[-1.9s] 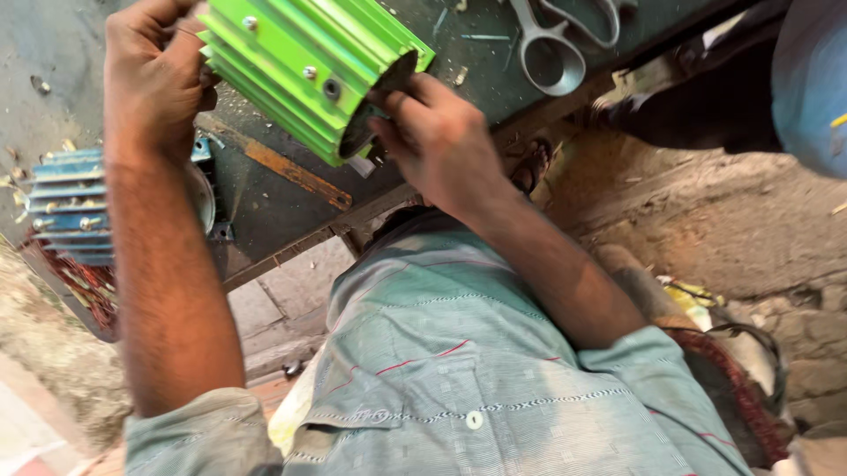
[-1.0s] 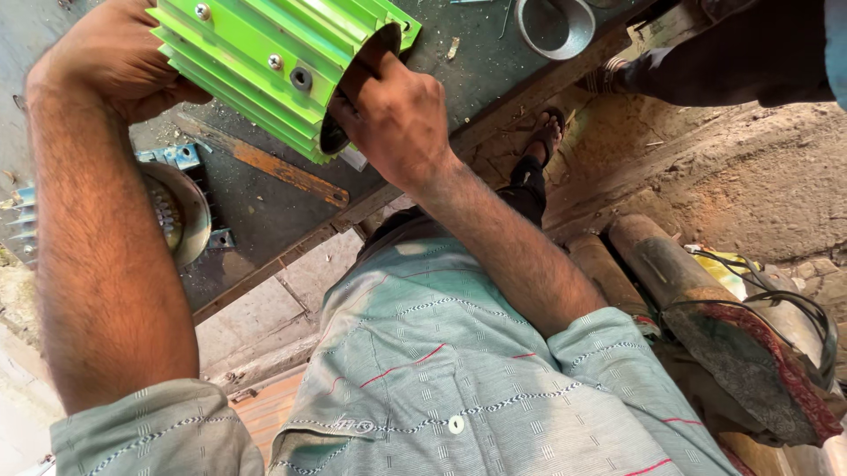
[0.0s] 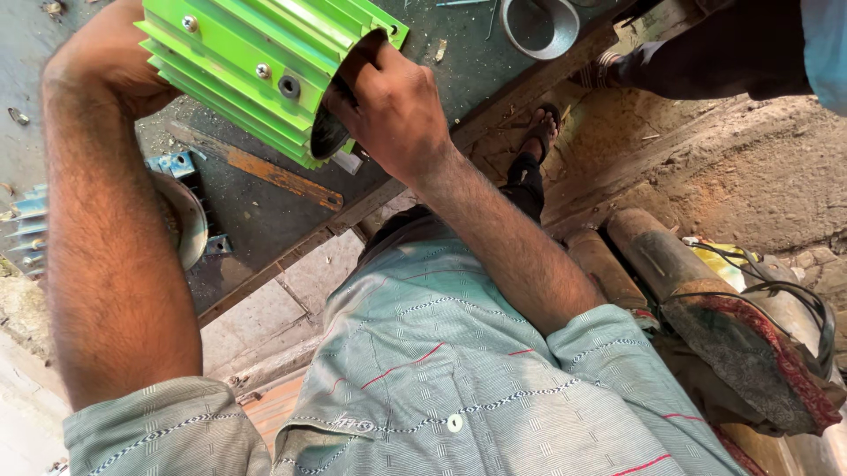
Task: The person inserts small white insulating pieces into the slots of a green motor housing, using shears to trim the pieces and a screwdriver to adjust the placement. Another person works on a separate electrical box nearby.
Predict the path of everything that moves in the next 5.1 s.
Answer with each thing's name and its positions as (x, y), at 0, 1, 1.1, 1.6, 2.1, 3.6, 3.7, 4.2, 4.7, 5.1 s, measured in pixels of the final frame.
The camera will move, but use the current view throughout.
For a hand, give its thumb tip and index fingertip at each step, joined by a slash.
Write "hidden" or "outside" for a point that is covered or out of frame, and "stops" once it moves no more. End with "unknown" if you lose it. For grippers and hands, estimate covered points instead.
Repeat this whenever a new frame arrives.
green finned motor housing: (267, 66) (281, 54) (278, 49) (189, 86) stops
large metal shears: (535, 13) (535, 13) (535, 13) (535, 13) (535, 13) (489, 29) (485, 37) (498, 15) (532, 13) (665, 64)
small white insulating piece: hidden hidden hidden (287, 154) (413, 234) outside outside outside outside outside
left hand: (225, 43)/(230, 35) (231, 33)/outside (217, 29)/(223, 0) (233, 184)/(230, 180) (370, 269)/(363, 207) outside outside outside outside outside
right hand: (324, 92)/(337, 66) (398, 146)/(406, 135) (412, 151)/(421, 140) (448, 243)/(433, 220) (434, 227)/(421, 182) (515, 99)/(534, 98) (511, 106)/(528, 104) (547, 134)/(539, 111) (561, 188)/(547, 146) (500, 304)/(496, 259)

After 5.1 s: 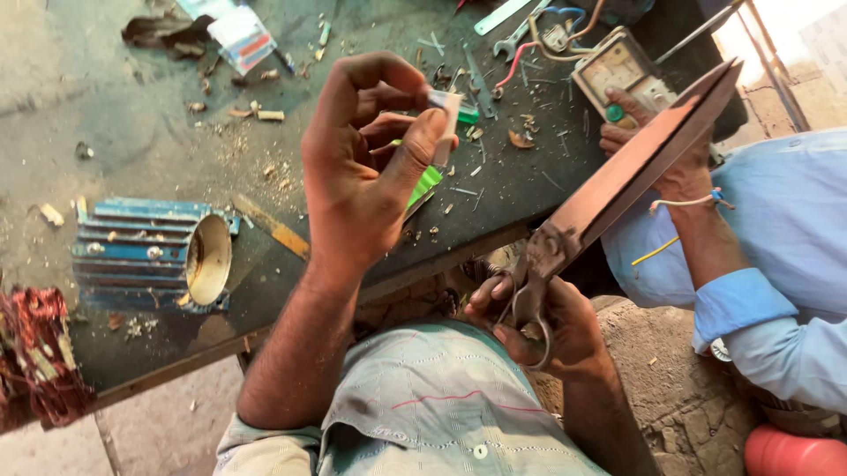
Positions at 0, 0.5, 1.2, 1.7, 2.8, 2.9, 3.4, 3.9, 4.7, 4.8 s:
large metal shears: (582, 218) (539, 237) (541, 251) (537, 257) (537, 261) (535, 257) (535, 260) (538, 263) (544, 258) (546, 259)
small white insulating piece: (446, 124) (512, 87) (537, 105) (534, 118) (539, 127) (538, 126) (537, 132) (548, 146) (553, 164) (556, 167)
left hand: (436, 119)/(418, 93) (495, 122)/(489, 87) (522, 148)/(510, 101) (517, 156)/(508, 116) (523, 167)/(514, 127) (523, 164)/(513, 128) (520, 167)/(510, 131) (527, 181)/(525, 140) (533, 197)/(532, 156) (534, 198)/(533, 157)
right hand: (500, 336)/(503, 302) (541, 315)/(505, 314) (549, 378)/(515, 327) (543, 382)/(517, 330) (529, 367)/(516, 341) (529, 366)/(517, 342) (526, 373)/(517, 334) (528, 372)/(515, 333) stops

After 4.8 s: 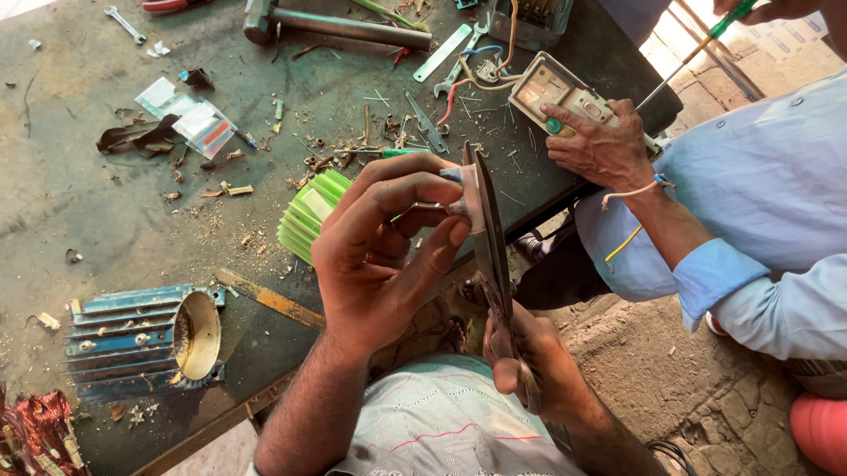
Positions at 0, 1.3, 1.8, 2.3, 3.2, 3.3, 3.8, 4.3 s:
large metal shears: (496, 275) (495, 279) (493, 280) (529, 272) (530, 258) (526, 257) (489, 255) (447, 217)
small white insulating piece: (466, 197) (468, 213) (463, 212) (358, 186) hidden hidden hidden hidden
left hand: (456, 227)/(443, 193) (460, 242)/(448, 206) (454, 239)/(445, 205) (345, 196)/(328, 177) (314, 203)/(304, 196) (305, 205)/(297, 201) (288, 241)/(285, 246) (377, 280)/(369, 270)
right hand: (507, 386)/(494, 345) (507, 393)/(489, 345) (492, 384)/(498, 355) (543, 346)/(511, 340) (530, 343)/(513, 330) (518, 329)/(512, 324) (494, 303)/(509, 304) (462, 256)/(490, 248)

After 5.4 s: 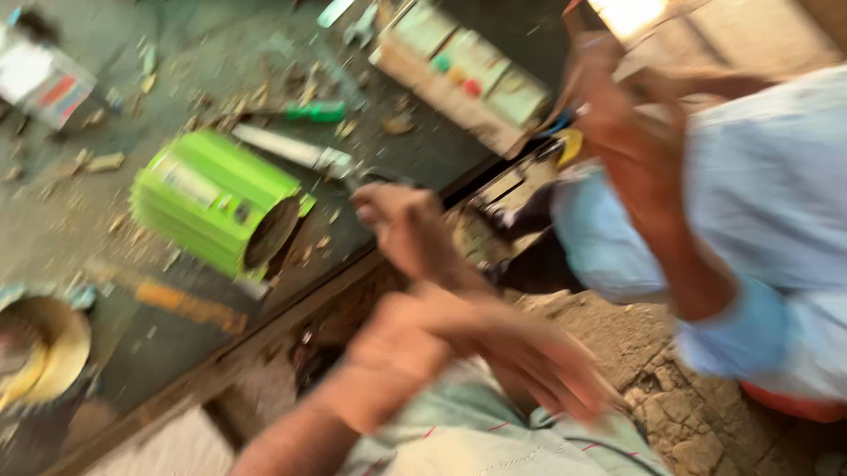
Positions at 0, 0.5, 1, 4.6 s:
green finned motor housing: (218, 202) (218, 202) (247, 234) (246, 226)
large metal shears: (331, 163) (362, 182) stops
right hand: (360, 209)/(356, 190) (294, 248)/(293, 235) (256, 234)/(252, 222) (260, 232)/(266, 219)

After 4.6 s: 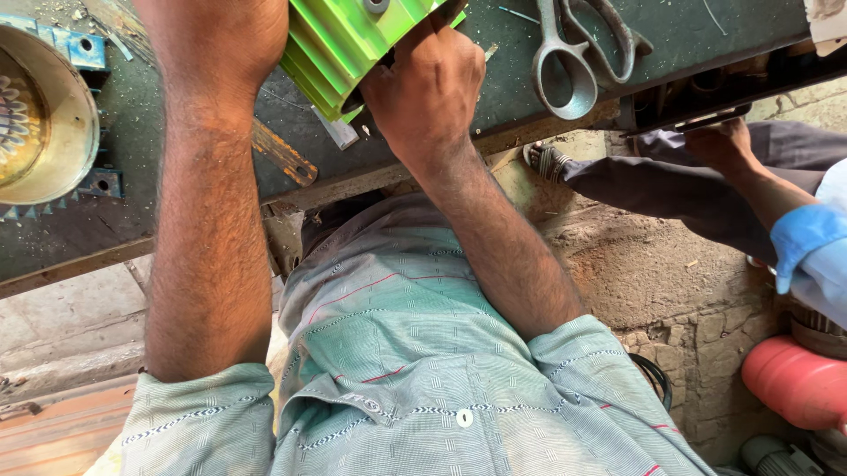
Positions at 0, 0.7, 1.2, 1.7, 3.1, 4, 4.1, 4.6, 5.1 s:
green finned motor housing: (364, 33) (364, 17) (356, 12) outside outside stops
large metal shears: (566, 33) (566, 33) (566, 33) (566, 33) (566, 33) (566, 33) (566, 33) (530, 1) (838, 139)
small white insulating piece: hidden hidden hidden hidden hidden (515, 143) (463, 154) (418, 119) hidden
right hand: (364, 41)/(383, 21) (386, 58)/(391, 50) (373, 41)/(400, 39) (369, 55)/(406, 57) (612, 151)/(602, 117) (569, 158)/(578, 124) (592, 94)/(615, 57) (546, 91)/(564, 84) (563, 323)/(591, 285)

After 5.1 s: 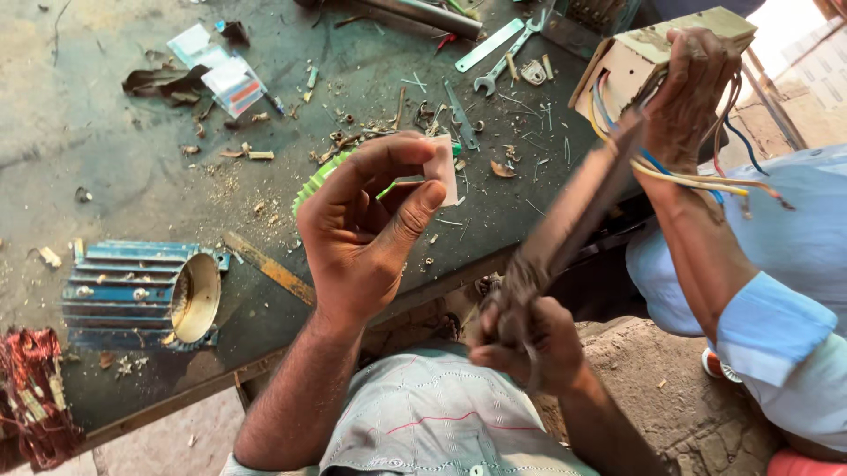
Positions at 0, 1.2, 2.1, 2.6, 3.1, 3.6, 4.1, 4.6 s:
large metal shears: (549, 251) (494, 276) (495, 284) (496, 283) (510, 283) (516, 281) (518, 273) (510, 273)
small white insulating piece: (441, 169) (468, 156) (470, 166) (480, 182) (484, 187) (494, 185) (497, 199) (488, 197)
left hand: (433, 194)/(419, 155) (464, 193)/(445, 153) (465, 204)/(442, 162) (476, 216)/(457, 174) (480, 219)/(466, 177) (487, 218)/(473, 176) (489, 227)/(478, 182) (480, 224)/(469, 181)
right hand: (484, 344)/(498, 330) (611, 139)/(617, 121) (608, 142)/(616, 127) (611, 144)/(616, 128) (511, 379)/(504, 346) (508, 380)/(505, 345) (503, 375)/(504, 341) (486, 358)/(504, 349)

